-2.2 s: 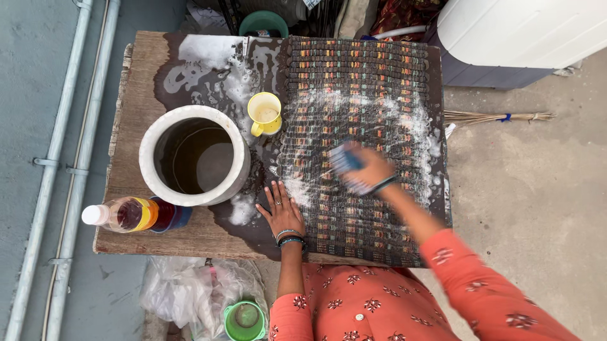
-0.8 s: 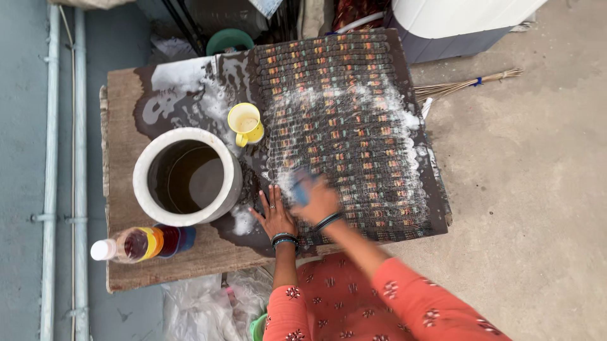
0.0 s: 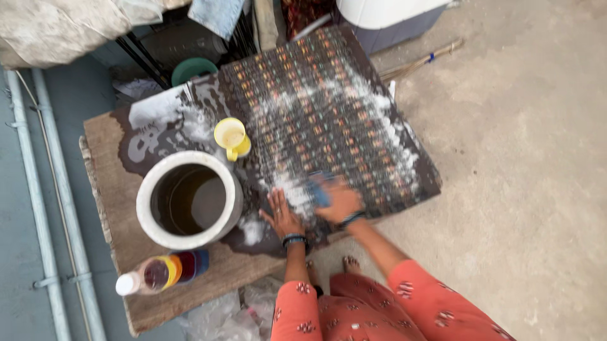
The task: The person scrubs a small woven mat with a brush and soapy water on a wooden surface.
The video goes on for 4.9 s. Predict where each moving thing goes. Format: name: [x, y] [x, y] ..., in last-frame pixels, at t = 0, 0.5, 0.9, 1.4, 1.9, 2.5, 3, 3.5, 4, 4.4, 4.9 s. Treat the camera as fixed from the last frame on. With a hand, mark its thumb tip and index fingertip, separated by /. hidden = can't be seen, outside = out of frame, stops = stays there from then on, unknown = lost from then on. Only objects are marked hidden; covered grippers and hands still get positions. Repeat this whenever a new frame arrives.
blue scrub brush: [322, 192] [420, 194] [317, 222] [338, 207] [420, 175] [365, 147] [297, 189] [381, 118] [377, 118] [379, 114] [330, 114]
left hand: [288, 211]/[278, 189] [303, 226]/[288, 196] [300, 248]/[287, 195] [299, 247]/[285, 196] [298, 220]/[284, 205] [290, 193]/[277, 193] [283, 182]/[276, 183] [291, 183]/[270, 182] [286, 177]/[278, 181] [297, 166]/[273, 158] [297, 164]/[274, 155]
right hand: [320, 211]/[329, 178] [402, 202]/[421, 175] [315, 241]/[317, 206] [336, 214]/[351, 197] [396, 184]/[416, 161] [360, 163]/[361, 137] [303, 206]/[296, 175] [372, 122]/[385, 99] [367, 124]/[383, 99] [370, 122]/[386, 97] [319, 128]/[336, 102]

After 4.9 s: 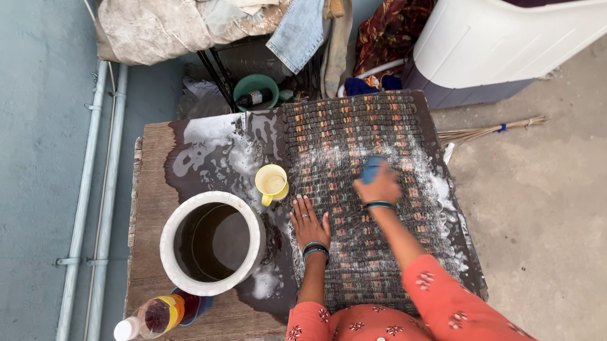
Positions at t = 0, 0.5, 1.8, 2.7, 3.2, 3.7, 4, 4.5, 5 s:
blue scrub brush: [373, 172] [392, 171] [282, 173] [305, 126] [301, 133] [309, 172] [302, 135] [298, 162] [294, 149]
left hand: [325, 213]/[304, 196] [319, 212]/[300, 194] [322, 209]/[301, 194] [321, 210]/[300, 193] [322, 209]/[300, 191] [320, 202]/[300, 188] [315, 187]/[300, 173] [317, 187]/[302, 176] [317, 185]/[302, 170]
right hand: [357, 183]/[383, 162] [378, 175]/[394, 156] [287, 191]/[281, 161] [306, 147]/[298, 118] [310, 153]/[292, 132] [319, 188]/[295, 167] [313, 149]/[298, 128] [310, 174]/[287, 155] [302, 162]/[292, 134]

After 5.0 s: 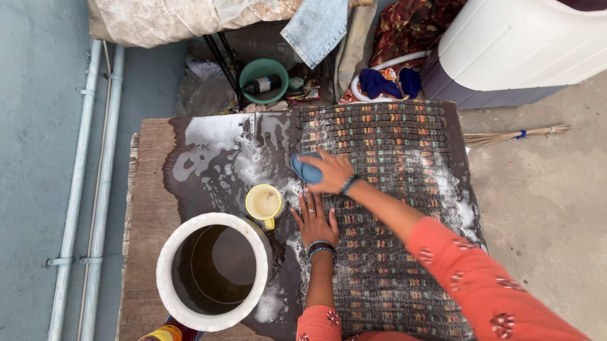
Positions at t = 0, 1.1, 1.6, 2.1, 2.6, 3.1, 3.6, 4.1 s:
blue scrub brush: [307, 168] [430, 143] [361, 168] [361, 175] [442, 193] [357, 211] [443, 213] [349, 208]
left hand: [330, 209]/[315, 191] [328, 211]/[313, 192] [328, 212]/[312, 194] [330, 215]/[314, 197] [324, 212]/[310, 193] [322, 214]/[315, 197] [333, 227]/[317, 206] [327, 226]/[316, 205]
right hand: [315, 182]/[306, 151] [411, 150]/[435, 134] [351, 179]/[358, 151] [355, 189]/[376, 165] [423, 197]/[441, 173] [351, 227]/[367, 193] [427, 218]/[453, 197] [342, 227]/[352, 193]

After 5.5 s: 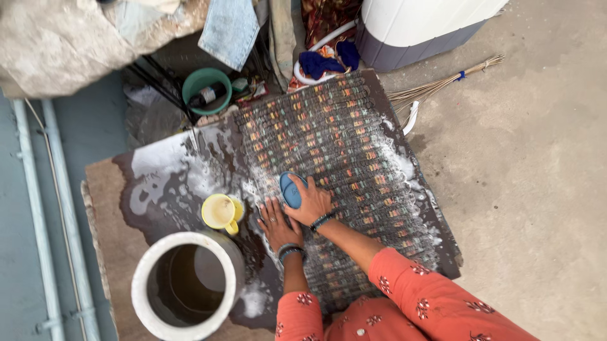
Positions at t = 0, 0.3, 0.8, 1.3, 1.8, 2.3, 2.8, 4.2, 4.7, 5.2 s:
blue scrub brush: [291, 190] [293, 191] [298, 190] [331, 200] [385, 195] [386, 184] [389, 192] [354, 106] [379, 199] [341, 112]
left hand: [288, 215]/[273, 197] [289, 216]/[274, 199] [290, 214]/[275, 198] [292, 215]/[277, 200] [330, 199]/[304, 190] [388, 203]/[386, 169] [384, 209]/[400, 183] [354, 122]/[363, 99] [371, 212]/[388, 183] [342, 128]/[352, 102]
right hand: [287, 206]/[293, 173] [286, 206]/[294, 175] [291, 207]/[298, 174] [322, 210]/[335, 180] [387, 193]/[407, 178] [399, 209]/[404, 188] [401, 203]/[406, 182] [396, 192]/[395, 180] [400, 188]/[397, 178] [395, 184]/[393, 177]

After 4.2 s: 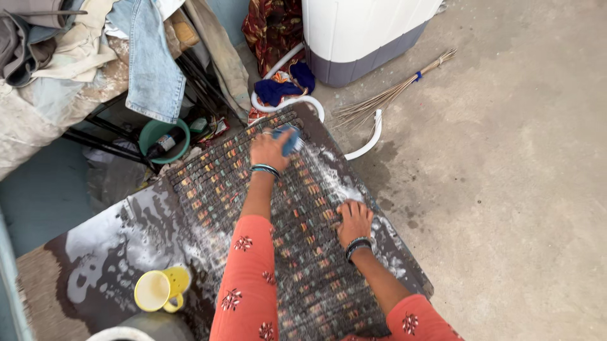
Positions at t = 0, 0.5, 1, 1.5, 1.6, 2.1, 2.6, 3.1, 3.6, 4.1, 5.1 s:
blue scrub brush: [285, 142] [323, 238] [272, 151] [304, 231] [288, 200] [283, 200] [284, 222] [260, 200] [285, 274] [280, 266] [270, 257]
left hand: [289, 158]/[293, 134] [317, 253]/[329, 220] [278, 166]/[281, 140] [302, 244]/[314, 218] [285, 217]/[295, 190] [285, 217]/[286, 188] [282, 240]/[289, 210] [268, 218]/[261, 189] [287, 292]/[289, 258] [280, 282]/[285, 252] [268, 265]/[273, 240]

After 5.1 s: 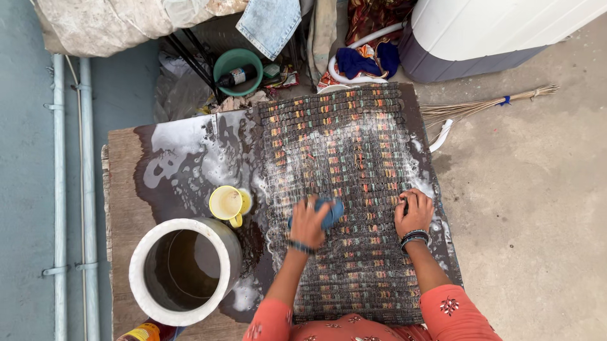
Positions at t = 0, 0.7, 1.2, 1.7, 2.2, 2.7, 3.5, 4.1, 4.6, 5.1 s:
blue scrub brush: [323, 214] [303, 155] [308, 208] [298, 178] [308, 219] [288, 231] [273, 119] [296, 114] [305, 189] [283, 219]
left hand: [317, 221]/[332, 200] [301, 172]/[307, 143] [300, 223]/[311, 196] [294, 188]/[302, 163] [296, 234]/[302, 207] [291, 240]/[260, 228] [294, 231]/[263, 222] [294, 237]/[265, 226] [299, 240]/[267, 228] [299, 240]/[274, 225]
right hand: [404, 202]/[403, 197] [405, 202]/[405, 196] [405, 202]/[404, 196] [405, 201]/[405, 196] [364, 202]/[364, 186] [296, 246]/[266, 233] [276, 144]/[257, 115] [286, 133]/[283, 106] [307, 199]/[286, 175] [289, 230]/[272, 201]

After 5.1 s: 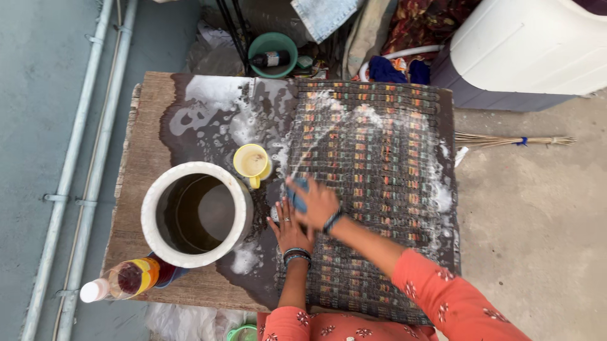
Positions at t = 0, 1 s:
blue scrub brush: [300, 195] [392, 171]
right hand: [304, 206]/[295, 173] [383, 181]/[395, 155]

